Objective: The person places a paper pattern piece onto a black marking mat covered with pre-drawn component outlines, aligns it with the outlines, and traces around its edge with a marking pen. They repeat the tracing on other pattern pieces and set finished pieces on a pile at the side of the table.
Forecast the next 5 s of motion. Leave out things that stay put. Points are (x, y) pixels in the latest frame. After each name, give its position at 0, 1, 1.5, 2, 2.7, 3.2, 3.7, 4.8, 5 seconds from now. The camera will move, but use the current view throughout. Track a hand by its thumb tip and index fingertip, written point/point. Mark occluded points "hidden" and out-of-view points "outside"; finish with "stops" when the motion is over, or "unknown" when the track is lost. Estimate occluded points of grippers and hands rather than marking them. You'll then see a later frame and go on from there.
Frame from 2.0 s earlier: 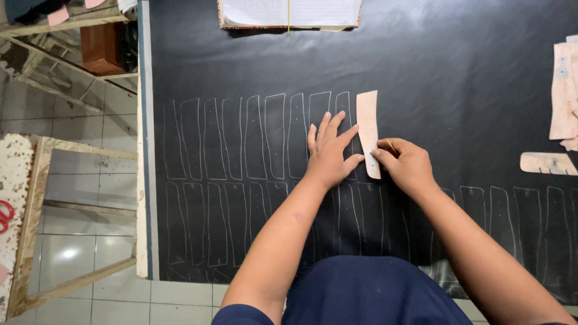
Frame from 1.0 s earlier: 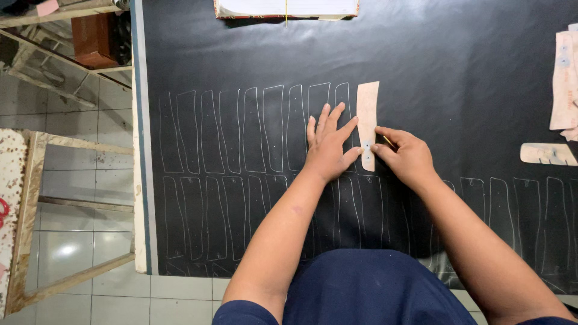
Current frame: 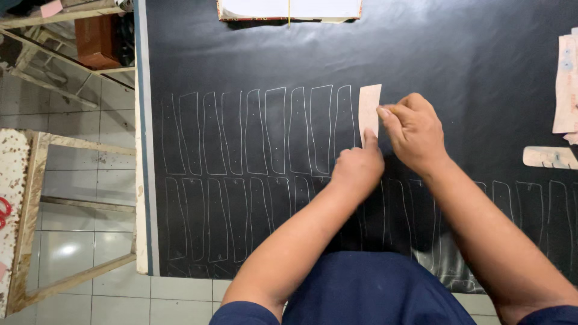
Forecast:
thin gold marking pen: (383, 108) (367, 82) (374, 127) (382, 173) (377, 169) (372, 146) (383, 172) (386, 83) (387, 84)
left hand: (375, 155)/(365, 133) (375, 153)/(370, 147) (365, 157)/(370, 142) (367, 160)/(371, 131) (362, 149)/(369, 135) (356, 135)/(368, 133) (366, 150)/(368, 137) stops
right hand: (385, 114)/(385, 112) (368, 77)/(371, 74) (384, 92)/(389, 89) (386, 176)/(386, 171) (377, 173)/(377, 168) (371, 149)/(372, 144) (384, 177)/(383, 173) (387, 80)/(390, 79) (388, 78)/(391, 77)

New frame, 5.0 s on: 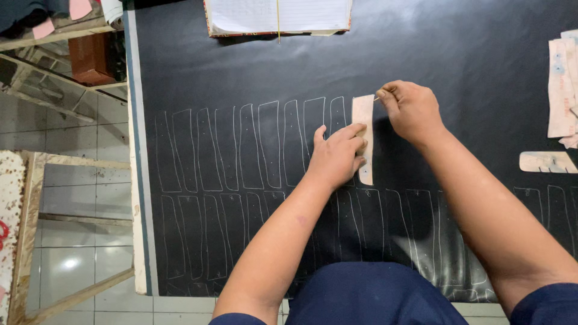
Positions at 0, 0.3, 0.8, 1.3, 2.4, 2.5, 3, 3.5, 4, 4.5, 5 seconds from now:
long peach paper pattern piece: (366, 137) (365, 137) (365, 140) (365, 139) (366, 139) (367, 139) (366, 142) (372, 145) (436, 165) (440, 166) (427, 137)
thin gold marking pen: (378, 97) (380, 94) (378, 124) (375, 154) (382, 170) (382, 172) (388, 121) (444, 143) (498, 164) (482, 166) (464, 169)
left hand: (362, 162)/(362, 149) (362, 163)/(361, 149) (361, 161)/(355, 135) (365, 176)/(363, 138) (366, 184)/(364, 138) (366, 184)/(364, 138) (365, 182)/(359, 133) (356, 163)/(355, 128) (366, 167)/(363, 132) (371, 169)/(368, 132) (369, 171)/(371, 139)
right hand: (379, 91)/(382, 90) (384, 88)/(387, 87) (365, 118)/(374, 102) (380, 148)/(377, 150) (380, 170)/(381, 168) (379, 172)/(380, 170) (371, 132)/(383, 99) (391, 128)/(409, 116) (472, 162)/(481, 158) (483, 160)/(485, 156) (440, 171)/(444, 162)

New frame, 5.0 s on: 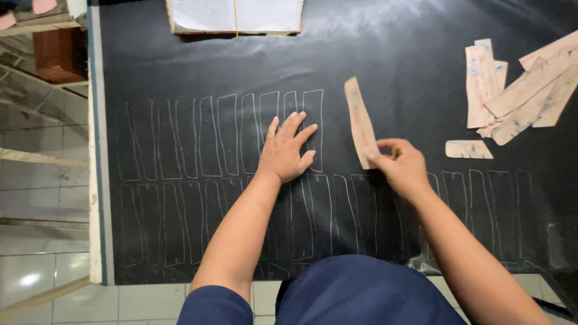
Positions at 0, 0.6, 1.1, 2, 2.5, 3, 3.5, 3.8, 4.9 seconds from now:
long peach paper pattern piece: (360, 123) (337, 128) (336, 131) (336, 131) (335, 130) (337, 129) (336, 121) (336, 127) (337, 128)
thin gold marking pen: (390, 150) (355, 149) (355, 154) (358, 151) (355, 153) (352, 146) (327, 135) (329, 108) (347, 142)
left hand: (313, 154)/(314, 125) (328, 155)/(324, 127) (326, 158)/(323, 133) (327, 158)/(325, 133) (327, 156)/(325, 130) (327, 156)/(334, 146) (345, 161)/(335, 154) (342, 161)/(329, 141) (333, 157)/(336, 143)
right hand: (370, 152)/(376, 145) (340, 152)/(348, 150) (340, 159)/(343, 139) (343, 155)/(343, 139) (341, 158)/(344, 139) (345, 152)/(344, 137) (325, 132)/(326, 132) (326, 104)/(329, 103) (348, 144)/(347, 141)

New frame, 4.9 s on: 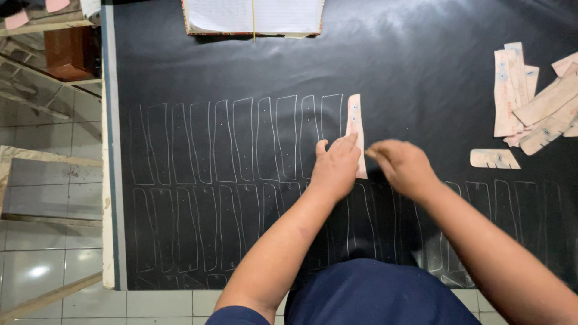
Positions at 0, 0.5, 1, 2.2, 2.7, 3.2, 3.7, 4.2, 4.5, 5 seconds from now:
thin gold marking pen: (371, 152) (377, 179) (360, 178) (360, 117) (366, 106) (406, 142) (443, 176) (478, 207) stops
left hand: (354, 166)/(357, 152) (354, 171)/(356, 142) (352, 153)/(357, 144) (352, 152)/(354, 145) (351, 154)/(354, 143) (217, 213)/(202, 195) (194, 219)/(184, 208) (252, 220)/(247, 205) (281, 217)/(276, 204) (335, 222)/(331, 205)
right hand: (372, 154)/(371, 150) (379, 181)/(378, 177) (362, 181)/(360, 175) (361, 113)/(363, 111) (371, 104)/(372, 103) (456, 200)/(462, 195) (471, 216)/(479, 212) (472, 216)/(479, 211) stops

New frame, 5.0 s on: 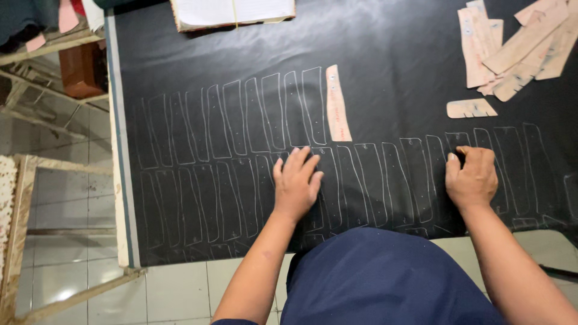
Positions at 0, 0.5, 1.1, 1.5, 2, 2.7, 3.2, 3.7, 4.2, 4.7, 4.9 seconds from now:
thin gold marking pen: (459, 149) (463, 149) hidden hidden hidden (472, 141) stops
left hand: (319, 174)/(314, 159) (366, 169)/(367, 153) (373, 160)/(375, 150) (374, 158)/(377, 149) (374, 157)/(377, 148) (360, 160)/(361, 155) (187, 127)/(167, 120) (189, 143)/(178, 135) (223, 138)/(214, 127) (257, 133)/(248, 121) (257, 133)/(247, 121)
right hand: (451, 156)/(460, 151) (453, 156)/(463, 149) (403, 166)/(410, 149) (433, 156)/(447, 138) (472, 140)/(499, 127) (465, 142)/(492, 133) stops

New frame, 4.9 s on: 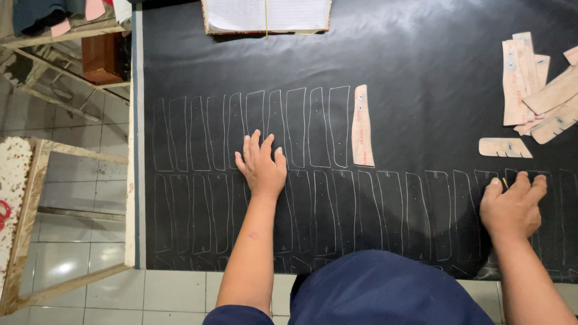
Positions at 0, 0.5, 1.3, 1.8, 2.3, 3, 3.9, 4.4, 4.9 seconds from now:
long peach paper pattern piece: (361, 126) (361, 126) (361, 126) (350, 120) (349, 119) (349, 118) (385, 131) (394, 133) (390, 132)
thin gold marking pen: (505, 183) (506, 183) (509, 182) (405, 168) (397, 172) (397, 172) (408, 150) (419, 121) (406, 144)
left hand: (279, 152)/(270, 137) (317, 152)/(309, 134) (319, 151)/(314, 134) (361, 159)/(367, 142) (359, 157)/(363, 142) (359, 155)/(362, 142) (388, 170)/(378, 137) (362, 151)/(361, 132) (387, 165)/(385, 133)
right hand: (494, 181)/(526, 177) (495, 182)/(527, 175) (494, 179)/(525, 171) (398, 168)/(390, 165) (383, 172)/(379, 166) (384, 171)/(380, 166) (391, 151)/(403, 138) (412, 122)/(408, 106) (396, 150)/(401, 136)

